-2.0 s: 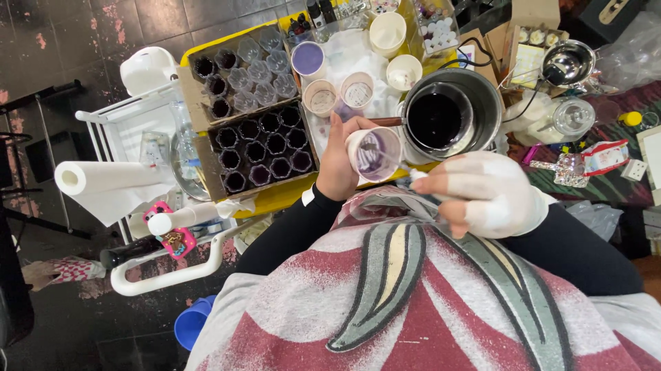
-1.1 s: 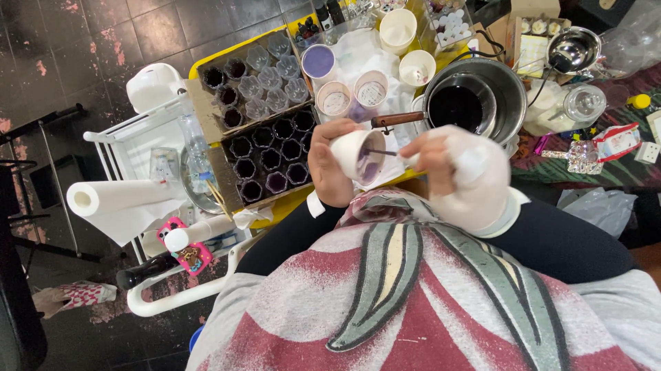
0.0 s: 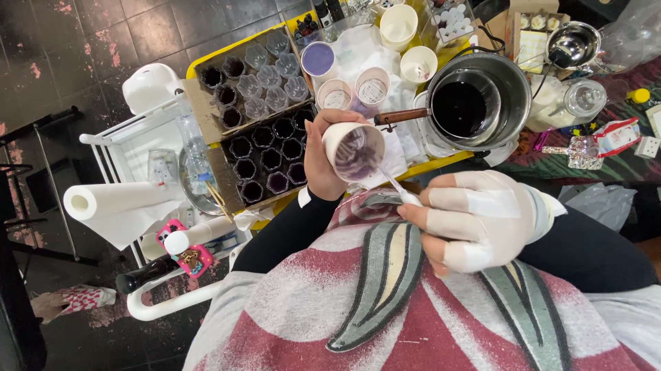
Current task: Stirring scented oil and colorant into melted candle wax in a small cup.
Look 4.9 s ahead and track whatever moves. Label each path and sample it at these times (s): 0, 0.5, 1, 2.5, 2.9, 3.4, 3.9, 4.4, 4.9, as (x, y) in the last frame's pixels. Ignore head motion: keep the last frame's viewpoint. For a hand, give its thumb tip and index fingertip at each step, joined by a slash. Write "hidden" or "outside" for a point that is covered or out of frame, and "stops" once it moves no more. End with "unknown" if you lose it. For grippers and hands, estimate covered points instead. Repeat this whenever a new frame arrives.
thin metal spatula with white handle: (402, 192) (405, 165) (410, 169) (393, 178) (396, 179) (403, 159) (384, 175) (390, 178) (398, 152)
left hand: (304, 123)/(350, 123) (312, 121)/(357, 116) (307, 121)/(357, 118) (317, 114)/(364, 127) (316, 115)/(361, 127) (315, 118)/(362, 130) stops
right hand: (421, 266)/(432, 237) (411, 229)/(425, 202) (438, 248)/(442, 207) (425, 249)/(427, 209) (435, 237)/(434, 206) (441, 208)/(442, 186) (417, 250)/(419, 207) (442, 236)/(434, 202) (438, 203)/(434, 178)

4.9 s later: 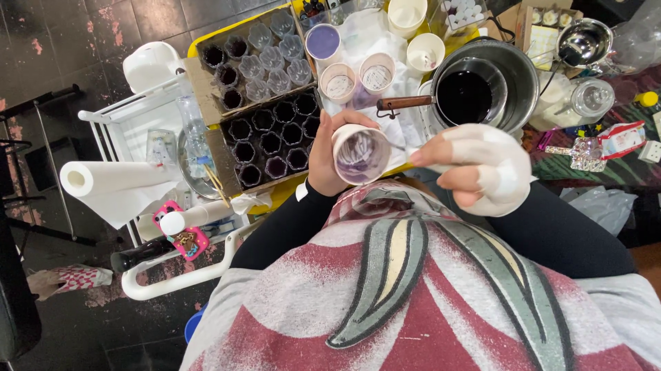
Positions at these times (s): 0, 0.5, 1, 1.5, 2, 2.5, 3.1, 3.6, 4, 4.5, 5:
white paper cup with purple wax residue: (360, 155) (360, 154) (361, 156) (359, 153) (358, 152) (358, 150) (356, 143) (349, 138) stops
thin metal spatula with white handle: (410, 151) (417, 163) (422, 157) (417, 151) (412, 163) (418, 160) (421, 147) (435, 133) (431, 152) (438, 143) (423, 156)
left hand: (321, 114)/(368, 127) (322, 113)/(369, 128) (324, 118)/(370, 129) (319, 113)/(368, 125) (320, 112)/(365, 124) (321, 112)/(366, 123) (321, 128)/(353, 115) (308, 133)/(340, 113) stops
right hand: (449, 204)/(445, 179) (463, 208)/(455, 184) (485, 201)/(468, 179) (467, 197)/(456, 174) (460, 205)/(450, 182) (475, 204)/(460, 182) (490, 139)/(465, 146) (517, 129)/(489, 132) (503, 161)/(475, 158) (511, 122)/(483, 137) (484, 174)/(464, 165)

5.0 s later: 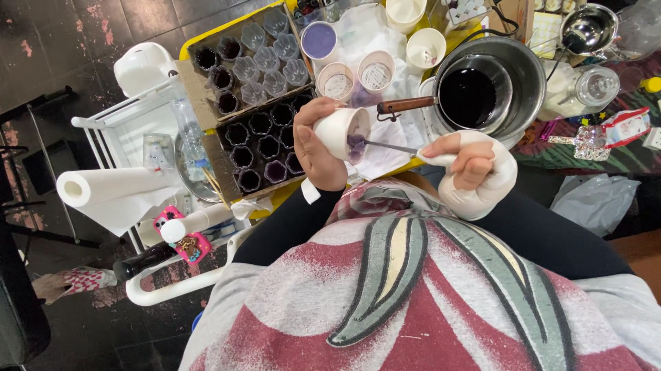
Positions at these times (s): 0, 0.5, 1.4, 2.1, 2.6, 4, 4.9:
white paper cup with purple wax residue: (343, 134) (339, 130) (350, 123) (347, 133) (344, 135) (316, 147) (318, 148)
thin metal spatula with white handle: (418, 153) (422, 150) (471, 138) (499, 106) (503, 100) (464, 92) (467, 81)
left hand: (301, 131)/(330, 110) (303, 142)/(321, 110) (306, 124)/(334, 102) (303, 126)/(331, 113) (301, 131)/(326, 115) (272, 146)/(299, 130) (275, 146)/(301, 131)
right hand: (480, 168)/(460, 160) (497, 145)/(466, 150) (571, 148)/(532, 137) (540, 97)/(519, 114) (546, 82)/(528, 100) (501, 69)/(490, 84) (498, 60)/(490, 55)

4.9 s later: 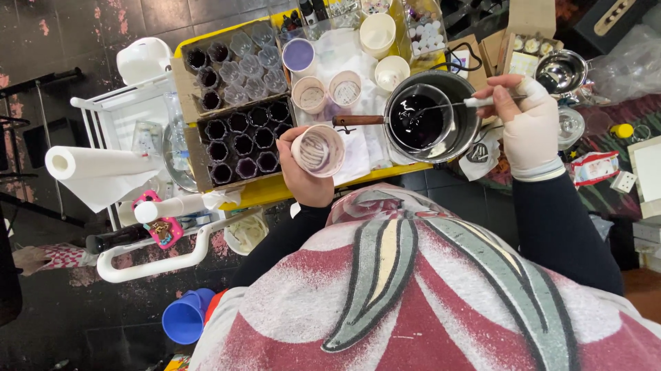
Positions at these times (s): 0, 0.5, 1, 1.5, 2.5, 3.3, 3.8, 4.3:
white paper cup with purple wax residue: (318, 150) (318, 153) (316, 153) (315, 153) (320, 151) (319, 152) (351, 130) (394, 126)
thin metal spatula with white handle: (466, 103) (449, 109) (452, 95) (457, 91) (470, 91) (461, 93) (485, 81) (447, 135)
left hand: (277, 144)/(304, 133) (279, 146)/(305, 133) (279, 146)/(303, 133) (275, 147)/(300, 134) (298, 144)/(310, 131) (280, 144)/(304, 132) (321, 123)/(341, 112) (358, 96)/(393, 97)
right hand: (496, 87)/(489, 81) (472, 81)/(464, 76) (475, 61)/(468, 57) (485, 57)/(478, 50) (486, 81)/(494, 66) (483, 80)/(489, 62) (547, 56)/(530, 67) (469, 203)/(469, 166)

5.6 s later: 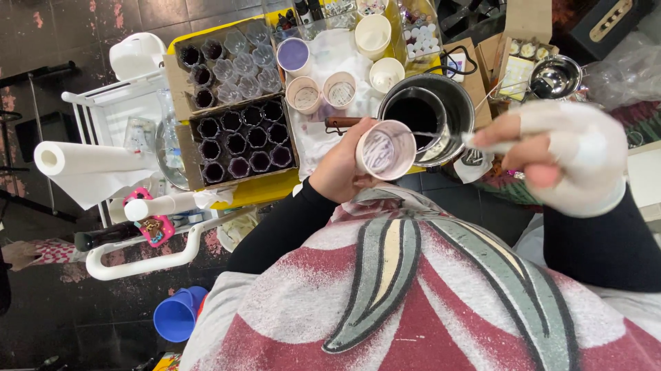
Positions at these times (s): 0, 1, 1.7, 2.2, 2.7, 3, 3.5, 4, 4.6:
white paper cup with purple wax residue: (385, 149) (382, 142) (381, 141) (383, 141) (385, 142) (381, 140) (380, 141) (372, 139) (370, 142)
thin metal spatula with white handle: (464, 138) (442, 154) (447, 144) (442, 168) (451, 143) (450, 156) (444, 163) (442, 179) (434, 175)
left hand: (366, 119)/(397, 138) (352, 115)/(382, 117) (346, 118)/(376, 112) (353, 127)/(374, 113) (359, 129)/(377, 115) (352, 128)/(371, 113) (357, 135)/(369, 118) (342, 132)/(360, 110) (339, 131)/(361, 111)
right hand: (504, 167)/(515, 162) (470, 220)/(479, 187) (478, 168)/(482, 168) (478, 173)/(480, 182) (486, 158)/(489, 162) (481, 165)/(490, 175) (483, 161)/(485, 177) (478, 187)/(483, 198) (470, 180)/(473, 188)

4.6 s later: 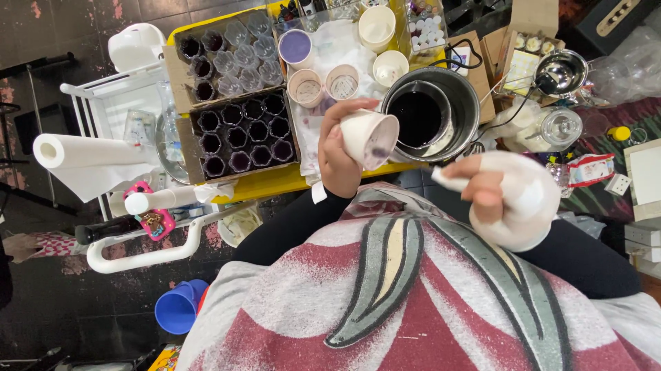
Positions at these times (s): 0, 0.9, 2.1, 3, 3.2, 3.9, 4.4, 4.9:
white paper cup with purple wax residue: (370, 139) (357, 134) (366, 141) (362, 142) (360, 142) (367, 143) (372, 142) (375, 137)
thin metal spatula with white handle: (435, 173) (436, 169) (426, 177) (426, 174) (437, 159) (441, 165) (433, 152) (421, 169)
left hand: (338, 129)/(362, 108) (322, 133)/(342, 114) (338, 134)/(356, 119) (321, 142)/(353, 114) (318, 141)/(348, 113) (336, 131)/(359, 114) (340, 127)/(364, 116) (342, 122)/(369, 111)
right hand: (472, 178)/(474, 187) (478, 171)/(477, 182) (459, 183)/(467, 195) (458, 189)/(463, 194) (486, 164)/(484, 176) (476, 219)/(480, 190) (453, 208)/(466, 178) (432, 216)/(450, 194)

